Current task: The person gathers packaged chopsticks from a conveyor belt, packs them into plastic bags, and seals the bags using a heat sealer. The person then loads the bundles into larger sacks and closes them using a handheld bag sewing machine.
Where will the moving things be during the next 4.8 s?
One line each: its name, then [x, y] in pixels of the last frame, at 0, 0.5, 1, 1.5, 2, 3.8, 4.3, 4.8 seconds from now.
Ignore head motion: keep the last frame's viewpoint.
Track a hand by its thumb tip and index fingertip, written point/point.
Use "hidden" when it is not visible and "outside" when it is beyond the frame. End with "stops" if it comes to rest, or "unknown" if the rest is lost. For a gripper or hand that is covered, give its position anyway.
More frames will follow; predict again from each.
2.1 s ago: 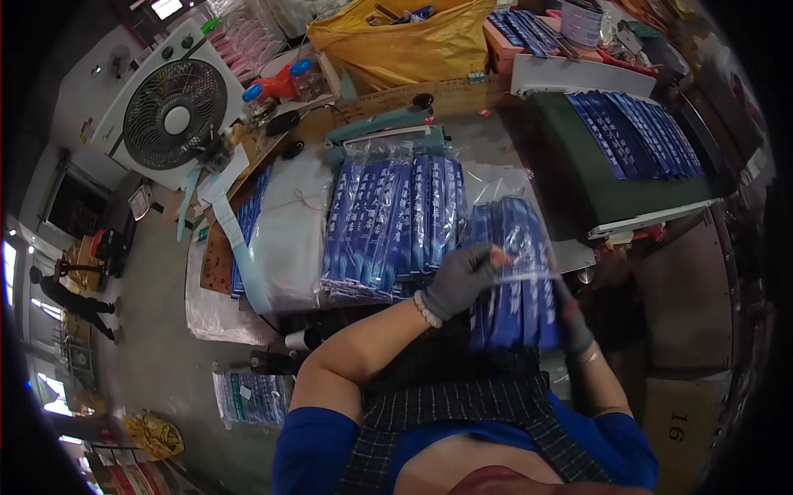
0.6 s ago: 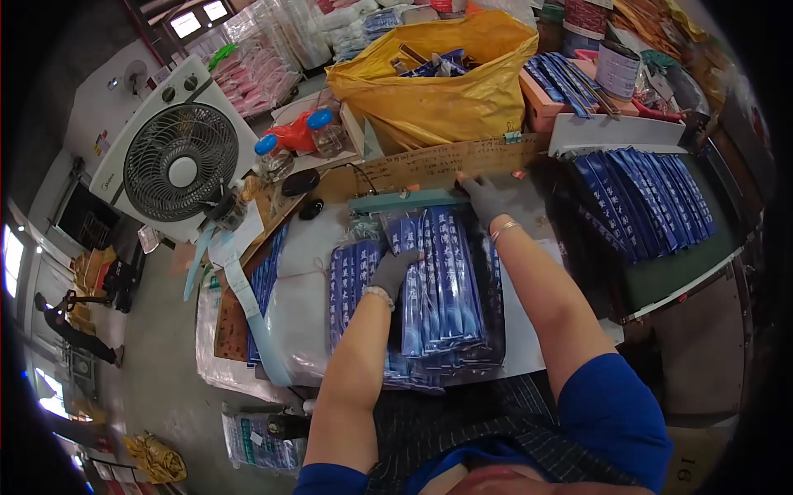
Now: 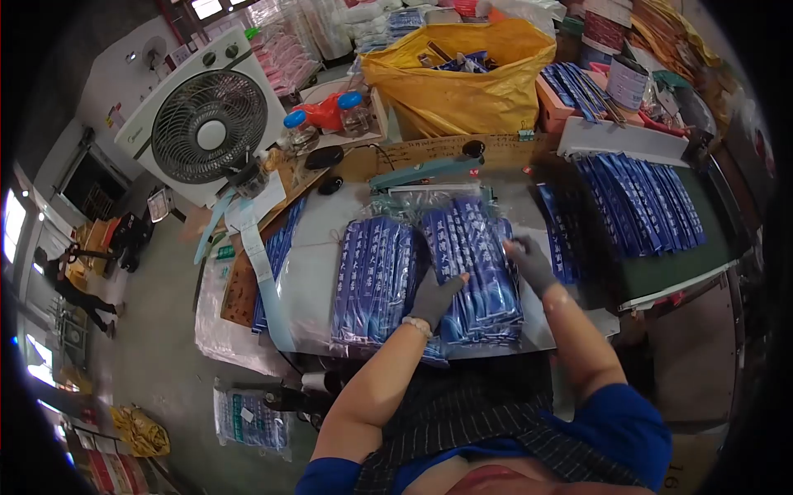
clear bag of blue chopstick packets: [470, 264] [475, 334] [406, 326] [429, 309] [456, 325] [434, 236] [298, 482] [303, 476]
clear bag of blue chopstick packets: [481, 303] [456, 378] [353, 339] [398, 313] [440, 353] [449, 279] outside outside
large translucent sack with green print: [229, 328] [229, 328] [225, 309] [228, 283] [262, 453] outside outside outside
left hand: [464, 277]/[447, 264] [467, 372]/[442, 333] [234, 334]/[233, 332] [206, 309]/[207, 310] [310, 462]/[314, 455] outside [283, 493]/[287, 485] outside
right hand: [501, 243]/[507, 240] [512, 349]/[494, 346] [396, 315]/[404, 308] [427, 304]/[431, 306] [486, 324]/[471, 325] [513, 308]/[501, 321] [277, 477]/[283, 479] [273, 471]/[276, 472]

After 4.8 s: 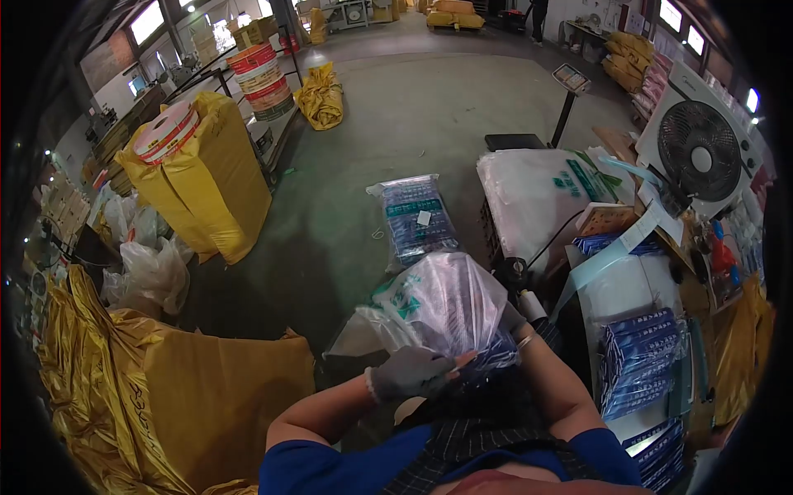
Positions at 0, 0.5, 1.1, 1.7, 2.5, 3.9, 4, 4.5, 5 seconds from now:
clear bag of blue chopstick packets: [477, 334] [482, 262] hidden hidden hidden hidden hidden hidden hidden
large translucent sack with green print: [428, 309] [490, 268] [502, 297] [496, 310] stops
bunch of blue chopstick packets: hidden hidden [677, 452] [665, 455] [656, 457] [680, 448] [680, 442] [640, 435] [626, 425]
small clear plastic bag: hidden hidden hidden hidden hidden hidden hidden [676, 307] [634, 294]
left hand: [442, 366]/[454, 344] [460, 384]/[474, 368] [494, 337]/[499, 332] [581, 490]/[595, 491] [652, 447]/[659, 434] [669, 462]/[704, 423] [674, 455]/[697, 425] [669, 418]/[664, 424] [602, 307]/[601, 302]
right hand: [472, 300]/[465, 300] [478, 287]/[451, 286] [452, 343]/[445, 330] unknown

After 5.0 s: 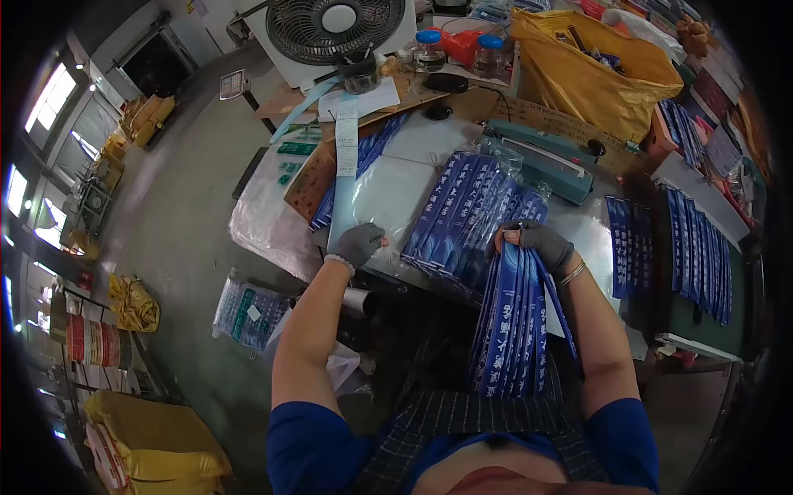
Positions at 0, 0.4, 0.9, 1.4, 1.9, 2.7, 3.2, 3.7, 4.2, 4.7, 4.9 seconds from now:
bunch of blue chopstick packets: [514, 316] [507, 317] [535, 324] [546, 334] [556, 329] [663, 288] [555, 260] [557, 222] [548, 230] [561, 229] [561, 229]
small clear plastic bag: [387, 210] [416, 212] [457, 228] [485, 243] [583, 306] [684, 284] [566, 247] [562, 215] [551, 227] [562, 226] [562, 226]
bunch of blue chopstick packets: [629, 245] [629, 245] [629, 245] [629, 245] [629, 245] [629, 245] [629, 245] [629, 245] [626, 242] [613, 239] [608, 234]
left hand: [384, 244]/[381, 240] [411, 207]/[419, 211] [459, 207]/[464, 214] [539, 238]/[538, 234] [541, 384]/[546, 377] [647, 267]/[656, 258] [566, 243]/[561, 223] [562, 199]/[550, 161] [558, 281]/[562, 262] [622, 231]/[592, 205] [617, 217]/[604, 214]
right hand: [508, 238]/[500, 251] [481, 244]/[461, 221] [531, 248]/[502, 229] [546, 251]/[528, 240] [559, 364]/[549, 340] [664, 294]/[690, 273] [603, 154]/[599, 163] [595, 151]/[590, 151] [653, 203]/[679, 197] [641, 215]/[655, 233] [623, 216]/[626, 218]

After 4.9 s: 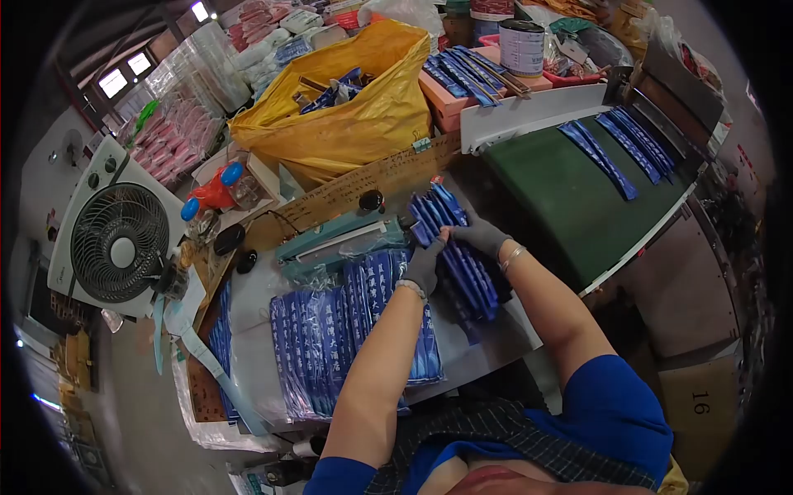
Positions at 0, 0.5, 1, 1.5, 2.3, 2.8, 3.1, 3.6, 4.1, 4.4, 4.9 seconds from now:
bunch of blue chopstick packets: [452, 251] [465, 250] [452, 338] [402, 415] [402, 418] [404, 418] [410, 427] [457, 386] [475, 356] [475, 342] [551, 364]
small clear plastic bag: hidden hidden hidden [230, 423] [247, 394] [265, 429] [278, 452] [432, 422] [479, 376] [481, 356] [565, 486]
left hand: [444, 236]/[437, 235] [471, 308]/[428, 237] [462, 362]/[443, 308] [362, 437]/[369, 405] [263, 399]/[266, 402] [288, 411]/[295, 404] [286, 390]/[288, 383] [465, 444]/[475, 426] [466, 352]/[474, 345] [515, 399]/[520, 383] [527, 428]/[547, 395]
right hand: [449, 230]/[459, 220] [482, 299]/[481, 206] [451, 336]/[443, 274] [341, 401]/[335, 397] [331, 382]/[339, 390] [324, 390]/[320, 385] [345, 398]/[321, 378] [487, 426]/[478, 399] [554, 397]/[545, 369] [510, 339]/[499, 327] [605, 347]/[605, 316]

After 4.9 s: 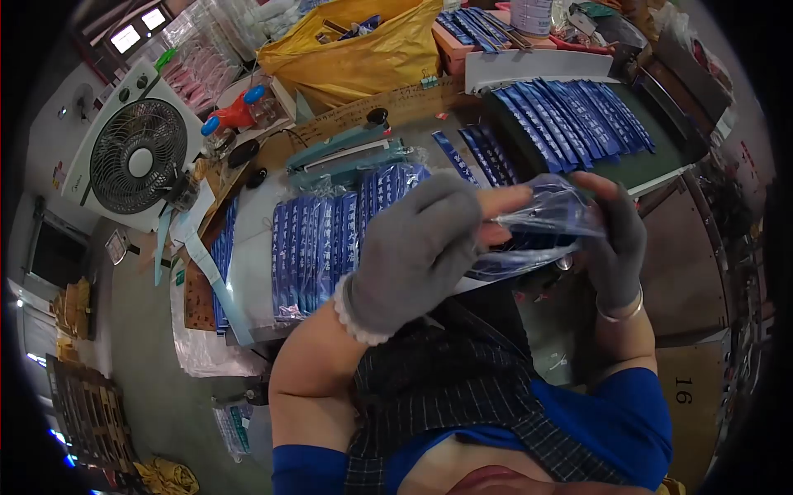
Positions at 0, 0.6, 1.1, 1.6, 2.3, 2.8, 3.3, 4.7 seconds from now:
large translucent sack with green print: [276, 435] [276, 435] [276, 435] [276, 435] [276, 435] [276, 435] [261, 459] hidden
bunch of blue chopstick packets: [394, 198] [394, 198] [394, 198] [394, 198] [382, 304] [300, 437] [287, 437] hidden
small clear plastic bag: [394, 196] [394, 196] [394, 196] [394, 196] [385, 301] [302, 435] [288, 436] hidden
bunch of blue chopstick packets: [527, 235] [421, 232] [369, 212] [377, 205] [362, 305] [292, 438] [278, 436] hidden
small clear plastic bag: [530, 231] [374, 195] [358, 197] [354, 202] [315, 346] [256, 470] [255, 453] hidden
bunch of blue chopstick packets: hidden hidden [464, 161] [464, 161] [464, 161] [464, 161] hidden [445, 169]
left hand: [496, 245]/[509, 198] [422, 266]/[402, 202] [352, 191]/[352, 185] [386, 226]/[354, 218] [371, 377]/[343, 320] [294, 463]/[283, 475] [279, 475]/[280, 465] [339, 297]/[328, 258]
right hand: [575, 213]/[570, 177] [418, 156]/[422, 151] [366, 108]/[377, 113] [394, 136]/[385, 129] [429, 321]/[418, 308] [264, 433]/[276, 432] [272, 434]/[279, 434] [458, 156]/[494, 132]

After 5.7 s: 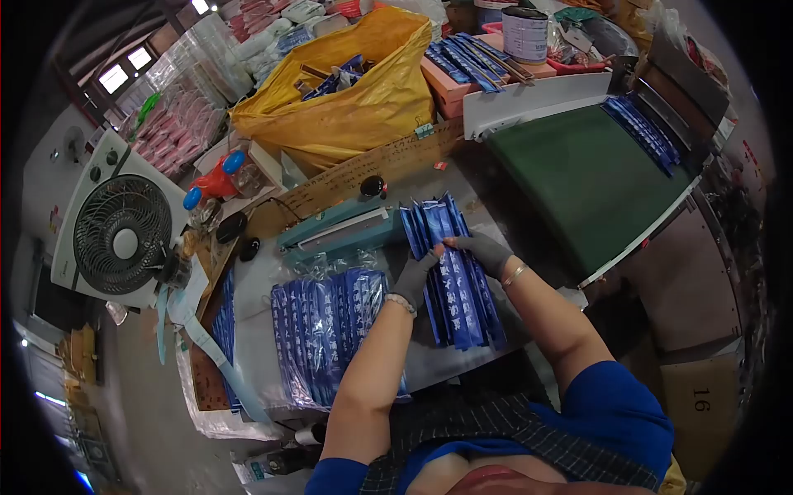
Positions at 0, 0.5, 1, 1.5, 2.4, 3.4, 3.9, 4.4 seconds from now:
bunch of blue chopstick packets: [452, 272] [448, 327] [395, 416] outside [298, 489] [369, 494] [433, 457] [418, 452]
small clear plastic bag: hidden hidden hidden [225, 410] [253, 376] [291, 439] [391, 477] outside
left hand: [440, 247]/[434, 238] [438, 280]/[430, 269] [440, 373]/[355, 271] [378, 393]/[393, 356] [250, 369]/[253, 367] [379, 409]/[372, 401] [421, 402]/[428, 364] [434, 367]/[415, 359]
right hand: [448, 239]/[443, 242] [443, 271]/[434, 272] [450, 376]/[451, 231] [369, 375]/[355, 338] [325, 381]/[321, 385] [367, 367]/[356, 334] [505, 403]/[483, 356] [482, 368]/[503, 336]

